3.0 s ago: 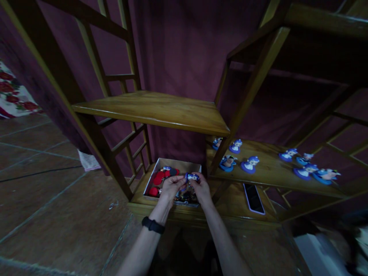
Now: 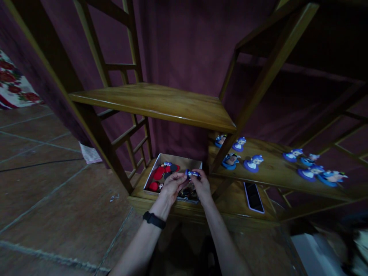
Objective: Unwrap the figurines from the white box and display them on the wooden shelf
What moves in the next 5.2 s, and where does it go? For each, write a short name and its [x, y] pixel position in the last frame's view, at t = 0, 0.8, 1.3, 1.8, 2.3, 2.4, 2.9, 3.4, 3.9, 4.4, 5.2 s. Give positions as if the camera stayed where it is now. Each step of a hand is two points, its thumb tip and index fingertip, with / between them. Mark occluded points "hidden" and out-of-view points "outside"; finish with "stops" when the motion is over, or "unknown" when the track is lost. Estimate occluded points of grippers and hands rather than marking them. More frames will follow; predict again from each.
left hand: [188, 177]/[185, 176] [189, 177]/[185, 176] [187, 175]/[185, 173] [181, 173]/[180, 170] [186, 176]/[184, 172] [185, 175]/[184, 172] [185, 174]/[183, 172] [186, 173]/[184, 171] [187, 174]/[185, 172] [186, 175]/[185, 174] [185, 175]/[181, 172]

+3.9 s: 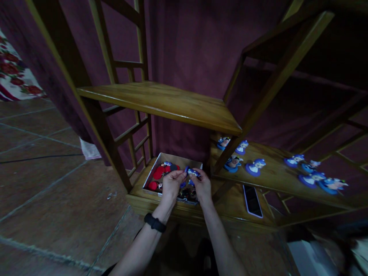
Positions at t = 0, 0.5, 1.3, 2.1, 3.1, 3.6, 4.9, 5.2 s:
purple and white figurine: [194, 173] [193, 174] [189, 174] [188, 173] [184, 172] [185, 173] [189, 175] [192, 174]
round purple figurine base: [188, 171] [187, 172] [184, 175] [186, 178] [184, 178] [185, 179] [185, 178] [187, 170]
right hand: [192, 175]/[193, 170] [191, 176]/[191, 170] [189, 177]/[190, 169] [188, 177]/[187, 173] [190, 176]/[188, 174] [190, 177]/[188, 177] [188, 179]/[186, 173] [191, 177]/[189, 167]

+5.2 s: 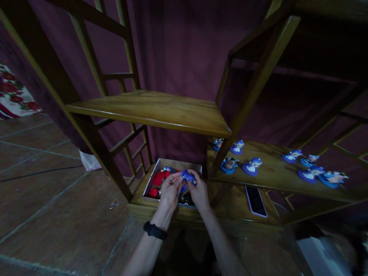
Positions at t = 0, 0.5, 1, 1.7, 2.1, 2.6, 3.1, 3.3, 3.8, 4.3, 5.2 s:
purple and white figurine: [190, 178] [190, 177] [180, 175] [186, 177] [187, 178] [186, 176] [185, 177] [185, 177] [186, 178] [192, 178] [189, 180]
round purple figurine base: [185, 175] [185, 173] [182, 181] [186, 185] [186, 185] [187, 183] [187, 183] [187, 183] [188, 184] [189, 182] [187, 186]
left hand: [184, 178]/[182, 174] [184, 177]/[182, 173] [178, 181]/[177, 177] [184, 182]/[184, 179] [186, 183]/[183, 180] [184, 182]/[183, 179] [185, 182]/[183, 179] [185, 183]/[184, 179] [187, 183]/[185, 180] [188, 182]/[186, 178] [185, 183]/[183, 182]
right hand: [189, 181]/[186, 171] [189, 180]/[188, 173] [188, 181]/[188, 174] [191, 182]/[190, 182] [191, 182]/[190, 181] [192, 180]/[190, 178] [191, 181]/[189, 179] [191, 181]/[189, 180] [192, 181]/[190, 179] [191, 182]/[190, 175] [189, 182]/[188, 178]

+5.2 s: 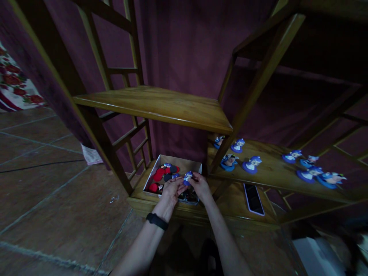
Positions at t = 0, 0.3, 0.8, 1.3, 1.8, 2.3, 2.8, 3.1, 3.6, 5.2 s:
round purple figurine base: [187, 182] [186, 180] [188, 179] [185, 176] [186, 170] [187, 171] [185, 178] [185, 177] [188, 178] [188, 184]
left hand: [185, 179]/[183, 178] [183, 178]/[183, 176] [186, 179]/[184, 175] [187, 178]/[183, 173] [187, 175]/[184, 169] [187, 175]/[186, 170] [182, 176]/[181, 173] [182, 177]/[182, 174] [186, 179]/[185, 174] [189, 182]/[187, 179]

